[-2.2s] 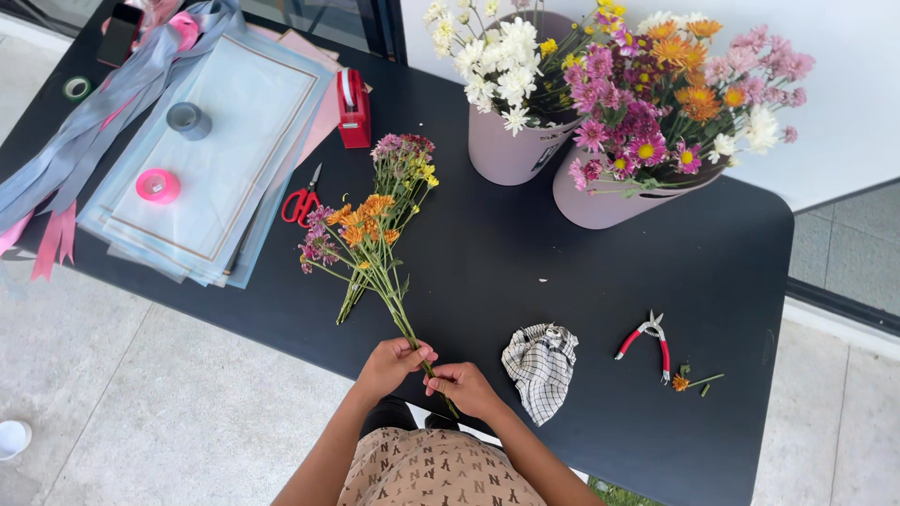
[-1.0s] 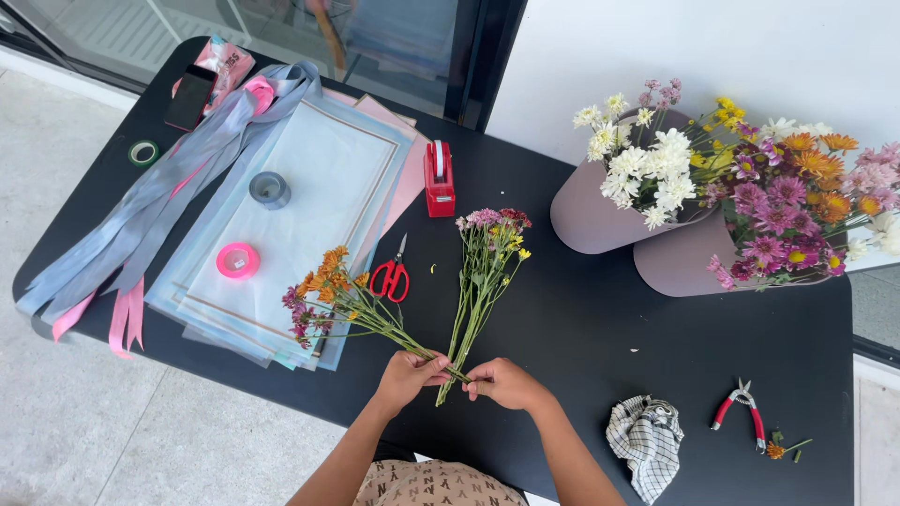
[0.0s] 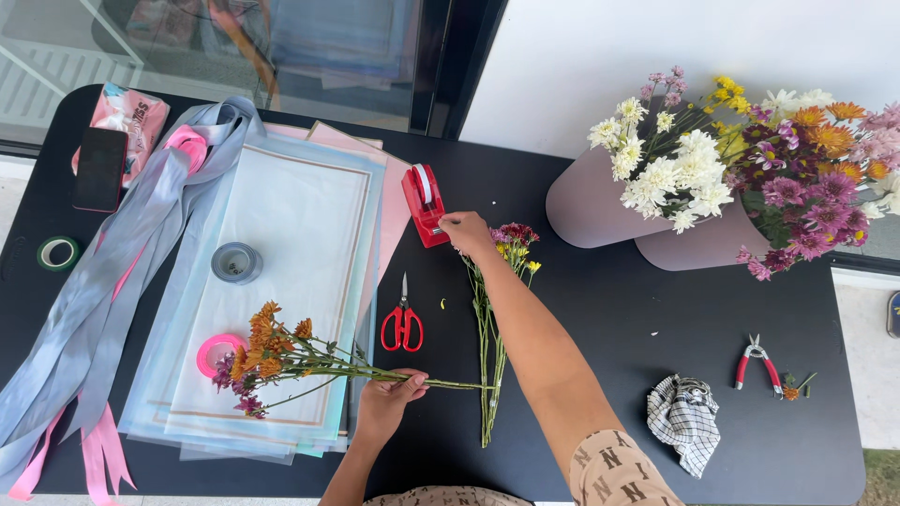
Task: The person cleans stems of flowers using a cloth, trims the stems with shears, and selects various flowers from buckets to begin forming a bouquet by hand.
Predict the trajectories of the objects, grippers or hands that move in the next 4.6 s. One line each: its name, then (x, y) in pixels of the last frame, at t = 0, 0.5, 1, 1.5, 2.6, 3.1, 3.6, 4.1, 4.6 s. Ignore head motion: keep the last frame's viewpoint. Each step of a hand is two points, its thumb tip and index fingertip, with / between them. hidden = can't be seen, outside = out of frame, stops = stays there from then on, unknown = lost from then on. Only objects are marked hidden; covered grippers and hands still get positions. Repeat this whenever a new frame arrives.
orange and purple flower bunch: (321, 365) (324, 363) (331, 357) (331, 349) (330, 348) (331, 344) (327, 345) (323, 342) (315, 328)
strip of clear tape: hidden hidden hidden (448, 242) (442, 238) (439, 241) (437, 244) (435, 246) (462, 263)
left hand: (422, 377)/(427, 377) (424, 373)/(431, 373) (429, 368)/(434, 368) (427, 366)/(432, 365) (426, 364)/(431, 364) (427, 361)/(432, 362) (425, 359)/(428, 360) (423, 357)/(427, 358) (419, 342)/(423, 342)
right hand: (442, 220)/(440, 219) (436, 219)/(434, 221) (440, 221)/(438, 226) (453, 248)/(450, 263) (444, 237)/(444, 261) (450, 258)/(445, 263) (443, 231)/(439, 237) (437, 237)/(435, 240) (453, 264)/(448, 264)

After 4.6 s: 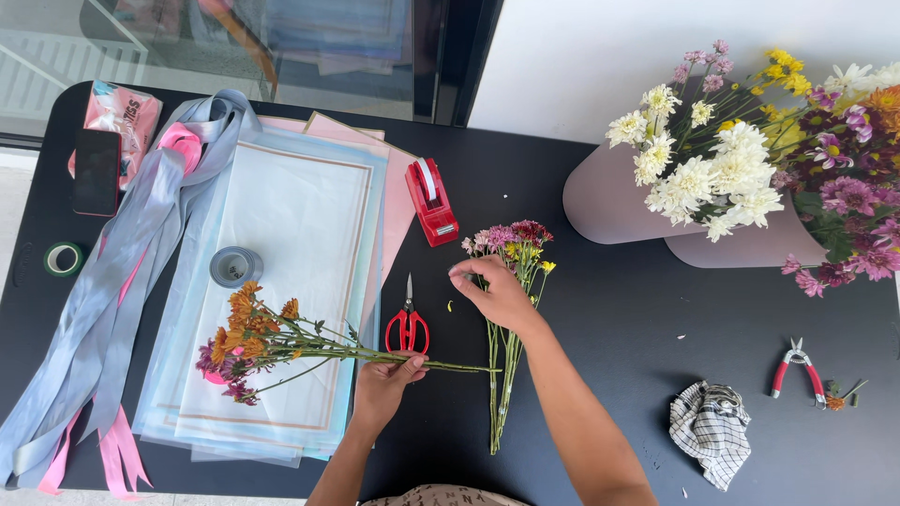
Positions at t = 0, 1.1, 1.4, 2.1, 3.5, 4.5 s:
orange and purple flower bunch: (312, 346) (427, 397) (512, 411) (613, 388) (623, 405) (620, 394)
strip of clear tape: (465, 277) outside outside hidden hidden outside
left hand: (421, 359)/(426, 357) (537, 448)/(530, 439) (608, 475)/(596, 464) (685, 499)/(672, 489) outside outside
right hand: (454, 279)/(451, 276) outside outside outside outside outside

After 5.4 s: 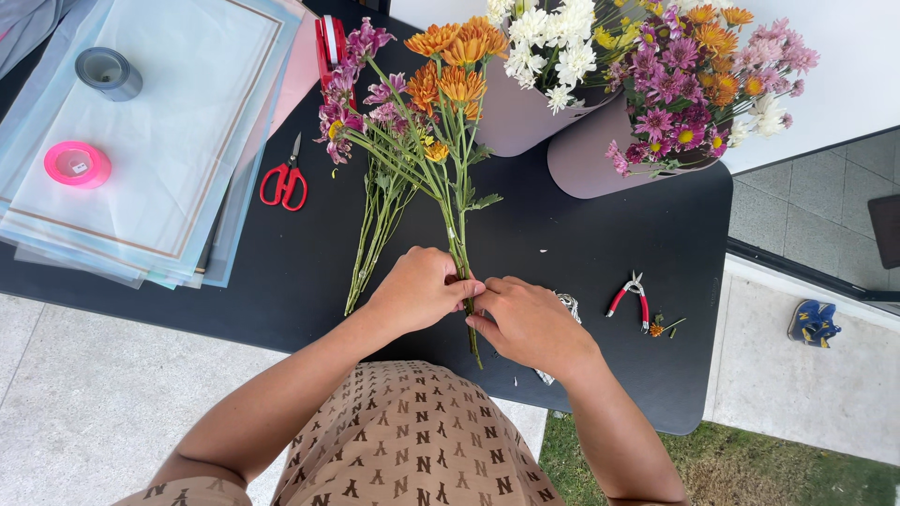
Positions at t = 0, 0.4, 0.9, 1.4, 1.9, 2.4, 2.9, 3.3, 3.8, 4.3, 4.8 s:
orange and purple flower bunch: (439, 176) (442, 183) (442, 181) (450, 180) (423, 178) (356, 154) (341, 147) (317, 148) (308, 162) (296, 184) (311, 205)
strip of clear tape: hidden hidden hidden hidden hidden (483, 314) (493, 277) (479, 261) (471, 264) (478, 258) (462, 281)
left hand: (471, 285)/(472, 290) (475, 299)/(476, 302) (487, 324)/(493, 325) (497, 339)/(505, 341) (488, 328)/(490, 332) (489, 279)/(489, 281) (482, 237)/(483, 242) (468, 225)/(470, 230) (460, 219)/(462, 222) (453, 237)/(455, 241) (450, 271)/(450, 274)
right hand: (474, 318)/(481, 318) (467, 330)/(479, 329) (468, 368)/(498, 353) (481, 388)/(480, 368) (516, 310)/(434, 358) (483, 272)/(466, 265) (471, 291)/(478, 255) (456, 279)/(450, 276) (464, 292)/(456, 296) (504, 267)/(493, 275) (487, 261)/(470, 265)

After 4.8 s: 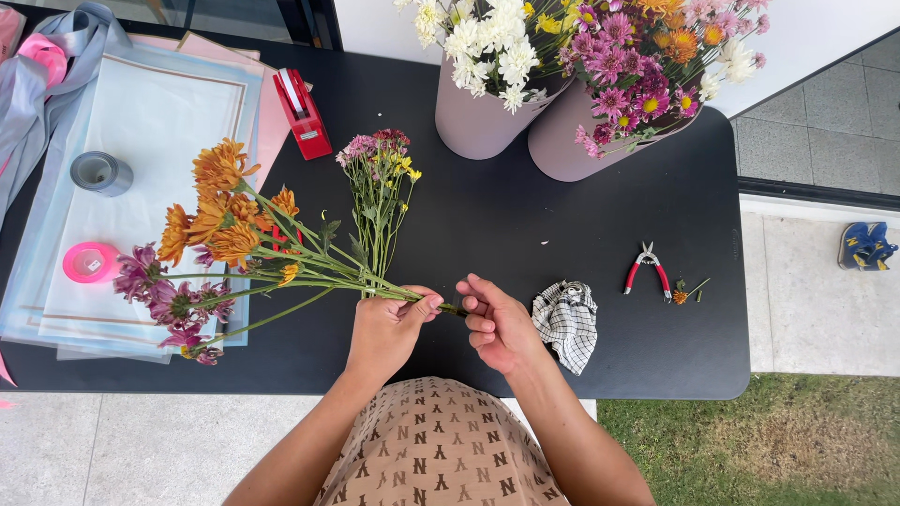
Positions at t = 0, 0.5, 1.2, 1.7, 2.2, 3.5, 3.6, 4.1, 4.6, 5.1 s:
orange and purple flower bunch: (288, 264) (294, 264) (308, 268) (300, 272) (290, 275) (270, 272) (275, 272) (281, 278) (286, 269) (291, 273)
strip of clear tape: (453, 301) (450, 306) (458, 330) (468, 346) (467, 342) (454, 314) (456, 313) (448, 311) (454, 309) (455, 318)
left hand: (435, 296)/(437, 297) (432, 309)/(436, 311) (440, 322)/(442, 324) (455, 328)/(457, 329) (445, 322)/(449, 320) (427, 290)/(431, 292) (429, 291)/(432, 292) (430, 303)/(433, 305) stops
right hand: (473, 275)/(458, 283) (477, 280)/(460, 289) (454, 298)/(451, 306) (443, 325)/(445, 336) (441, 341)/(441, 361) (456, 328)/(455, 342) (460, 322)/(459, 336) (471, 299)/(457, 308) (461, 317)/(464, 289) (453, 318)/(452, 301)

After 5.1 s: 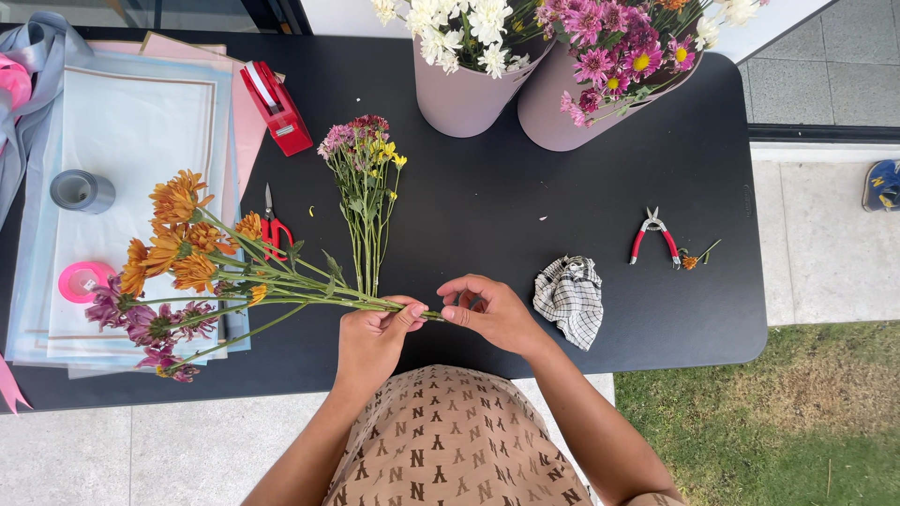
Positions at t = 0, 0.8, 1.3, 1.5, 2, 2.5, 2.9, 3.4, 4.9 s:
orange and purple flower bunch: (267, 280) (273, 282) (281, 277) (256, 280) (246, 276) (245, 286) (243, 295) (249, 287) (396, 209)
strip of clear tape: (444, 309) (452, 337) (465, 350) (449, 325) (437, 301) (436, 300) (441, 296) hidden hidden
left hand: (417, 304)/(421, 306) (429, 324)/(432, 327) (439, 333)/(441, 334) (418, 313)/(422, 313) (403, 287)/(409, 289) unknown
right hand: (441, 310)/(441, 291) (441, 327)/(447, 331) (444, 346)/(446, 364) (442, 331)/(429, 320) (437, 314)/(427, 304) (436, 308)/(430, 303) (448, 301)/(436, 304) (437, 316)/(441, 281) (392, 285)/(388, 285)

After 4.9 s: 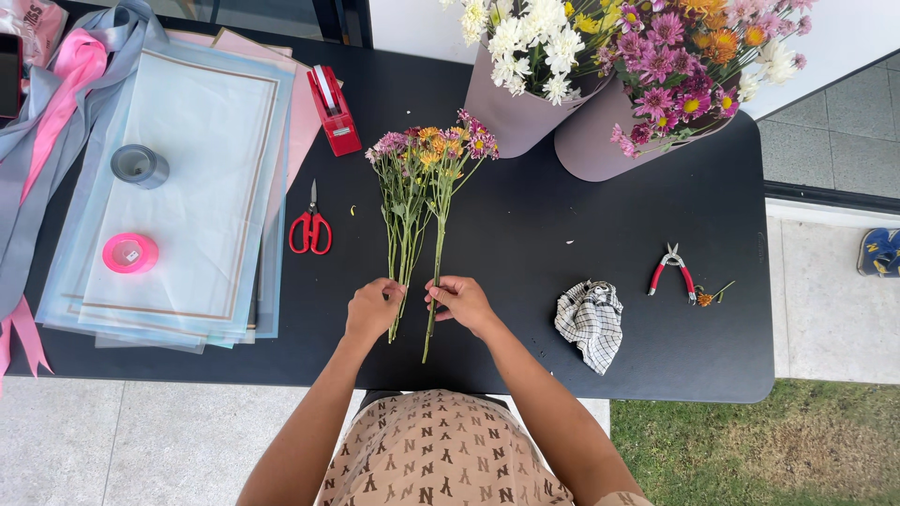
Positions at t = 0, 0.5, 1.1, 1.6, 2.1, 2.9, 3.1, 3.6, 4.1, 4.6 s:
orange and purple flower bunch: (443, 218) (433, 202) (433, 214) (443, 216) (440, 218) (450, 231) (476, 253) (613, 295) (793, 255) (813, 233)
pink, red and yellow flower bunch: (404, 225) (404, 223) (406, 220) (415, 216) (413, 218) (418, 229) (439, 244) (581, 285) (764, 243) (789, 220)
left hand: (403, 287)/(397, 288) (390, 285)/(383, 279) (401, 285)/(395, 281) (400, 276)/(409, 279) (397, 282)/(404, 279) (383, 297)/(392, 295) (401, 306)/(410, 305) (469, 303)/(478, 304) (643, 267)/(634, 262) (697, 269)/(667, 257)
right hand: (431, 290)/(425, 289) (419, 267)/(416, 265) (415, 274)/(422, 263) (402, 271)/(429, 263) (407, 274)/(418, 271) (418, 289)/(429, 287) (443, 323)/(454, 319) (567, 374)/(573, 368) (733, 323)/(739, 321) (761, 293)/(764, 292)

